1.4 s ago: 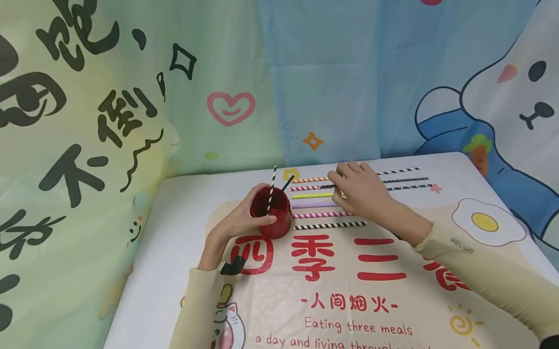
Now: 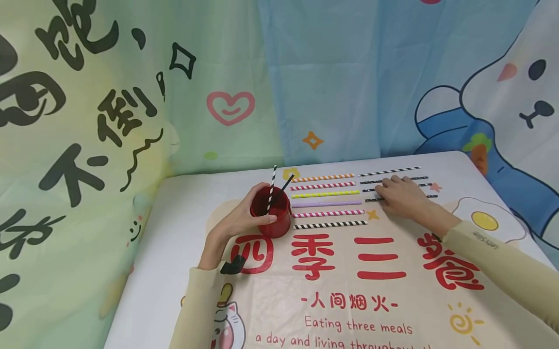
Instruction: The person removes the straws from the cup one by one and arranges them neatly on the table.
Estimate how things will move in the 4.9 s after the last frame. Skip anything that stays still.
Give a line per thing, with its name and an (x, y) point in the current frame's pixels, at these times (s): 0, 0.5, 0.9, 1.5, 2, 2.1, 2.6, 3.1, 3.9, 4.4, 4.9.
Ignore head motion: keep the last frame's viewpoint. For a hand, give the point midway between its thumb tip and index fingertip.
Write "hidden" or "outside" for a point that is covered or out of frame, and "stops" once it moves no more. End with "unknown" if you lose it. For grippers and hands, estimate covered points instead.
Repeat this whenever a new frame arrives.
plain black straw: (280, 190) (280, 190) (280, 190) (280, 190) (280, 190) (280, 190) (280, 190) (280, 191) (282, 188) (299, 173) (321, 170)
right hand: (384, 198) (384, 198) (379, 190) (341, 188) (314, 191) (309, 191) (291, 191) (288, 190) (292, 185) (305, 171) (326, 168)

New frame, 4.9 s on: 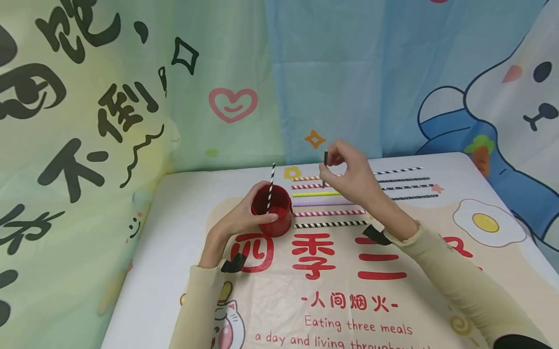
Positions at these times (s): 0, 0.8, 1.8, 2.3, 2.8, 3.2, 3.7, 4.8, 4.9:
plain black straw: (325, 170) (367, 199) (405, 206) stops
right hand: (329, 168) (356, 195) (390, 206) (390, 208) (379, 198) (361, 189) (310, 186) (278, 184) (278, 184)

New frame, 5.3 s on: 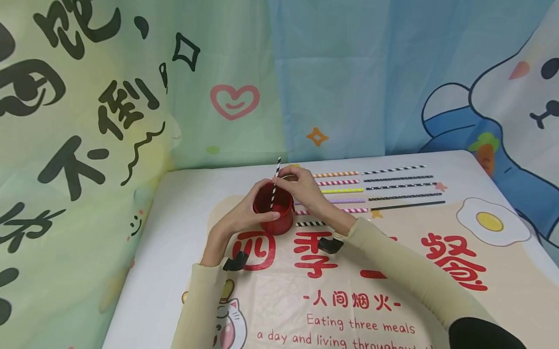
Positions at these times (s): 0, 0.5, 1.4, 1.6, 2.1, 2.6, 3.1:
black and white striped straw: (275, 183) (286, 168) (355, 188) (358, 193) (360, 202) stops
right hand: (282, 179) (295, 160) (348, 190) (352, 198) (351, 209) (365, 208) (368, 214)

